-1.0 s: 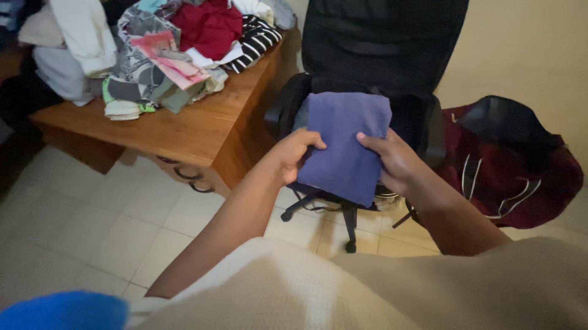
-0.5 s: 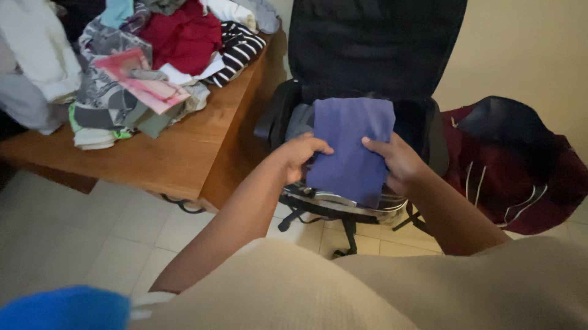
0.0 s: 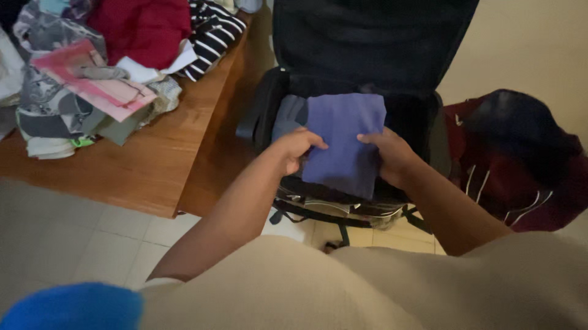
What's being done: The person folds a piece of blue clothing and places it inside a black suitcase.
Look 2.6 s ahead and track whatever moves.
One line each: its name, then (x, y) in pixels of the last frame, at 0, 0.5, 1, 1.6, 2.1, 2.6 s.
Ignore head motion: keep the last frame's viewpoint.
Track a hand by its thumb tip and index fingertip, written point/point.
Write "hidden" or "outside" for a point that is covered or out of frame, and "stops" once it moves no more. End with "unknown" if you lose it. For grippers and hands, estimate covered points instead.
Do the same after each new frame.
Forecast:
left hand: (327, 145)/(329, 137) (325, 153)/(322, 149) (328, 150)/(318, 141) (331, 152)/(321, 141) (328, 155)/(324, 145) (330, 170)/(331, 143)
right hand: (359, 136)/(359, 126) (357, 144)/(355, 145) (358, 138)/(356, 138) (359, 143)/(364, 144) (359, 147)/(362, 143) (339, 174)/(343, 144)

